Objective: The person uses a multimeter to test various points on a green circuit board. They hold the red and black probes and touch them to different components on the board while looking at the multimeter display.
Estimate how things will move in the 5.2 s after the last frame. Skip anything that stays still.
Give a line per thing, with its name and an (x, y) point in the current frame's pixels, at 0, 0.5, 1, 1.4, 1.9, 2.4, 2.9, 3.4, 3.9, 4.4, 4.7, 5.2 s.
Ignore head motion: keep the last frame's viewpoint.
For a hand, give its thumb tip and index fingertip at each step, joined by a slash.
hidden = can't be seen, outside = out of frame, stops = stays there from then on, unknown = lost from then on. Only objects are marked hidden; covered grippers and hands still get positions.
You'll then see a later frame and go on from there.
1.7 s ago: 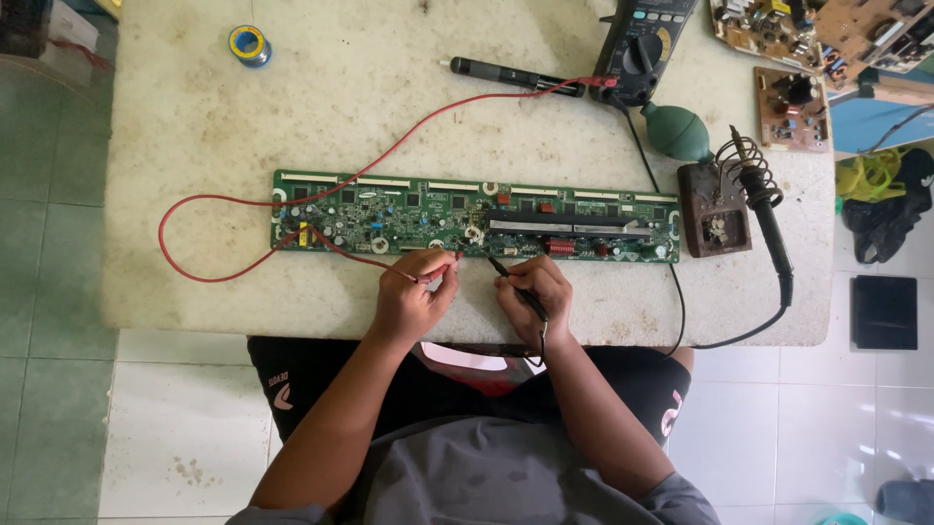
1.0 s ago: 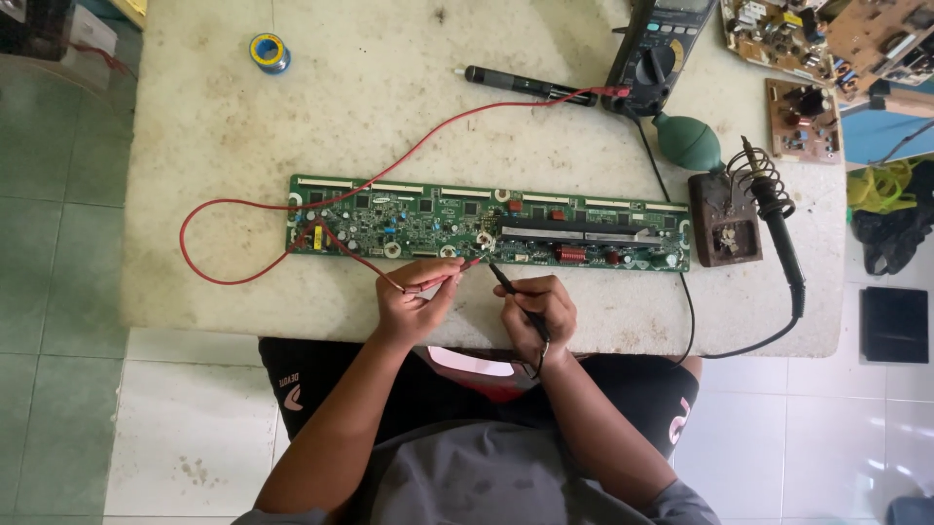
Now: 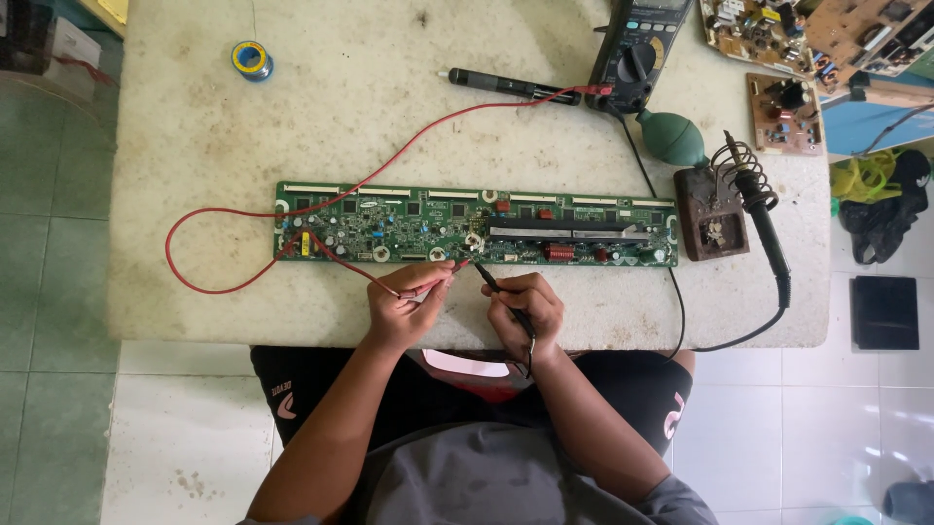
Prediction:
red multimeter probe: (441, 279) (435, 281) (432, 279) (435, 279) (434, 278) (436, 277) (436, 276) (435, 279) (435, 278) (429, 273) stops
black multimeter probe: (505, 298) (585, 286) (607, 224) (620, 186) (637, 136) (551, 296) (548, 296) (557, 296) (553, 295) (522, 291) (514, 288) (508, 288)
left hand: (453, 277)/(452, 278) (452, 277)/(452, 277) (449, 280)/(448, 272) (450, 282)/(449, 273) (454, 275)/(451, 277) (449, 273)/(448, 271) (449, 272)/(448, 272) (453, 273)/(451, 271) (452, 272)/(452, 270) (443, 267)/(442, 266) (435, 265)/(435, 266) (439, 264)/(434, 265)
right hand: (495, 293)/(500, 302) (583, 274)/(574, 285) (627, 122)/(639, 36) (620, 112)/(635, 27) (638, 129)/(621, 99) (542, 295)/(549, 306) (538, 296)/(541, 300) (548, 288)/(546, 288) (538, 288)/(548, 292) (505, 284)/(520, 293) (500, 284)/(511, 292) (492, 285)/(501, 289)

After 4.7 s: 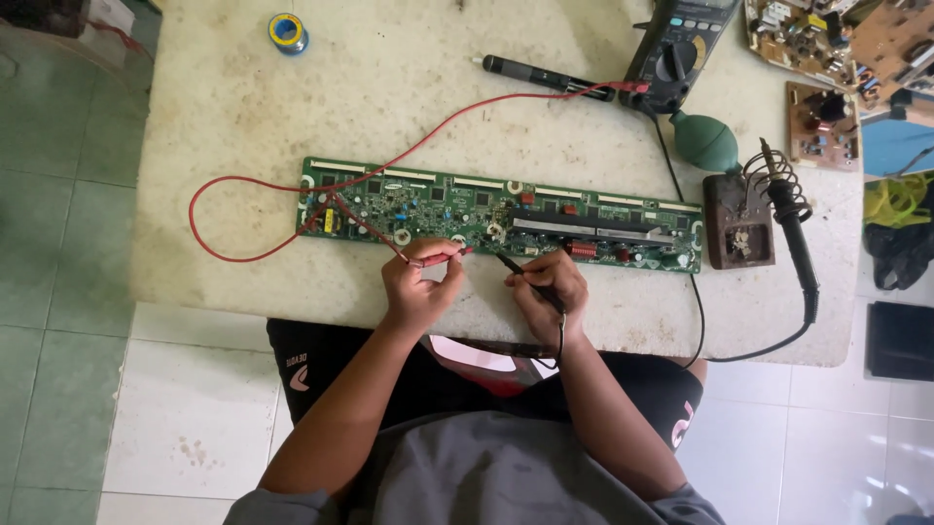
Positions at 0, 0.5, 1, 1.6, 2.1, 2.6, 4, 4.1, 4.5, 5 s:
black multimeter probe: (533, 281) (526, 281) (524, 281) (524, 281) (524, 281) (522, 281) (512, 277) stops
right hand: (518, 276)/(529, 285) (510, 277)/(519, 282) (510, 275)/(517, 282) (510, 276)/(517, 282) (509, 275)/(516, 283) (508, 275)/(515, 282) (496, 270)/(502, 278) stops

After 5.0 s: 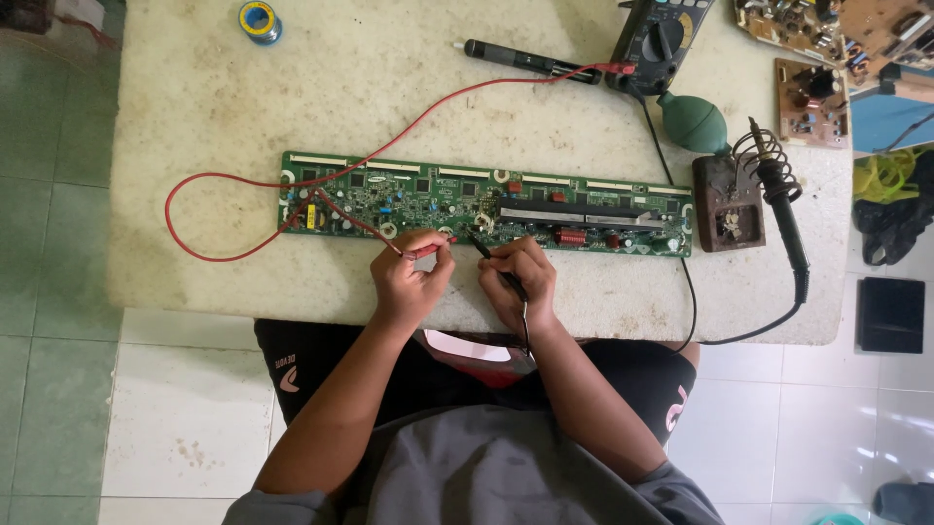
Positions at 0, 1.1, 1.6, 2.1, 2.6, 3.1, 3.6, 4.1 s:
red multimeter probe: (429, 249) (429, 247) (430, 247) (428, 247) (429, 247) (408, 245) (396, 230) (392, 237)
black multimeter probe: (501, 270) (501, 270) (555, 274) (531, 277) (514, 274) stops
left hand: (442, 242)/(444, 245) (442, 240)/(443, 244) (443, 240)/(444, 242) (443, 240)/(444, 242) (443, 239)/(444, 241) (423, 237)/(421, 237) (410, 222)/(407, 223) (406, 232)/(404, 233)
right hand: (486, 261)/(493, 269) (486, 261)/(493, 269) (541, 268)/(544, 271) (519, 268)/(526, 278) (502, 265)/(505, 273) stops

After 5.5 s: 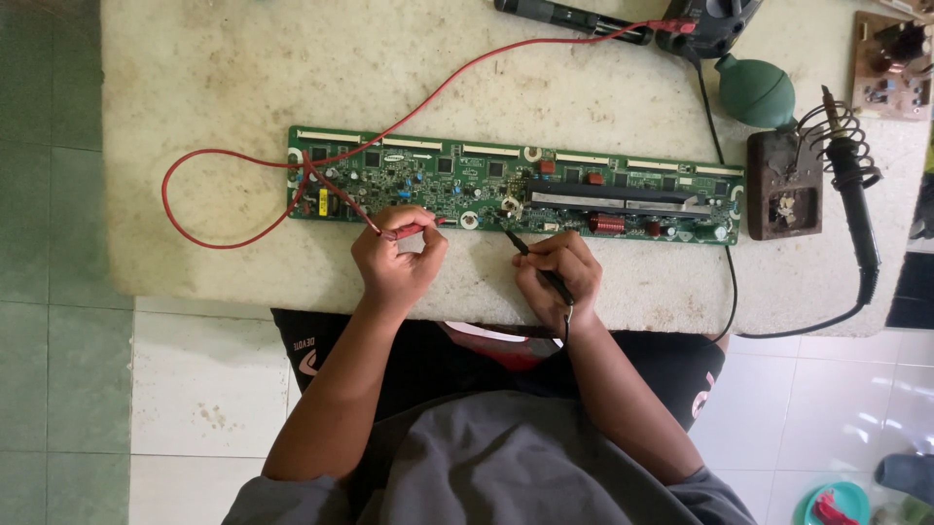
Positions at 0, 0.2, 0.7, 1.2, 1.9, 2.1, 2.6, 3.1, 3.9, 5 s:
black multimeter probe: (541, 268) (540, 268) (541, 268) (540, 268) (540, 269) (527, 269) (501, 258) (500, 258) (499, 257) (516, 271)
right hand: (525, 257)/(532, 267) (525, 256)/(531, 266) (525, 257)/(530, 267) (526, 257)/(530, 267) (526, 259)/(529, 268) (510, 259)/(515, 268) (486, 250)/(489, 258) (483, 251)/(483, 256) (485, 249)/(488, 259) (495, 265)/(510, 273)

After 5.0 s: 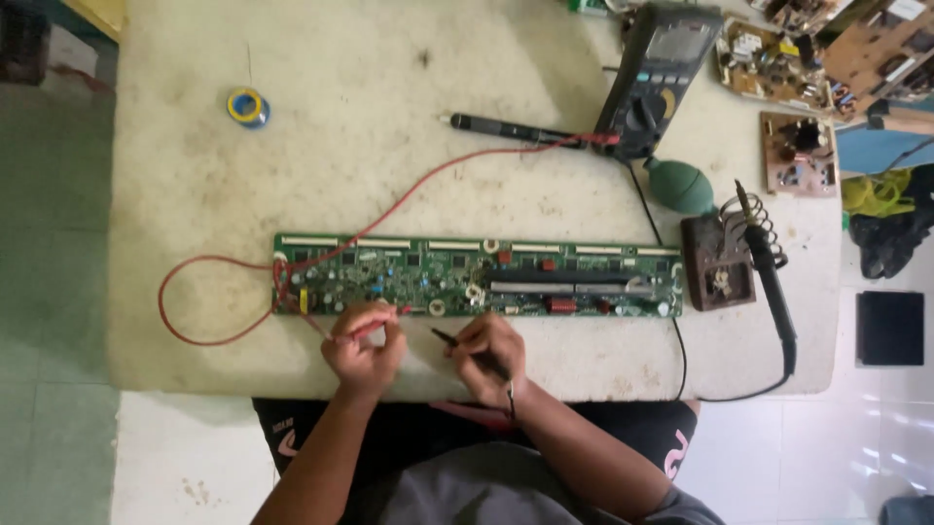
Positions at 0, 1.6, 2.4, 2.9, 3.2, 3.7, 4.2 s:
red multimeter probe: (372, 325) hidden (461, 317) (494, 346) stops
black multimeter probe: (474, 354) (477, 353) (627, 364) (601, 365) (575, 361) stops
left hand: (391, 313)/(388, 318) outside (482, 326)/(477, 305) (513, 341)/(517, 339) stops
right hand: (455, 349)/(469, 356) (462, 345)/(471, 351) (613, 347)/(616, 355) (584, 351)/(595, 366) (559, 348)/(569, 361) (559, 342)/(564, 355) (558, 341)/(562, 355)

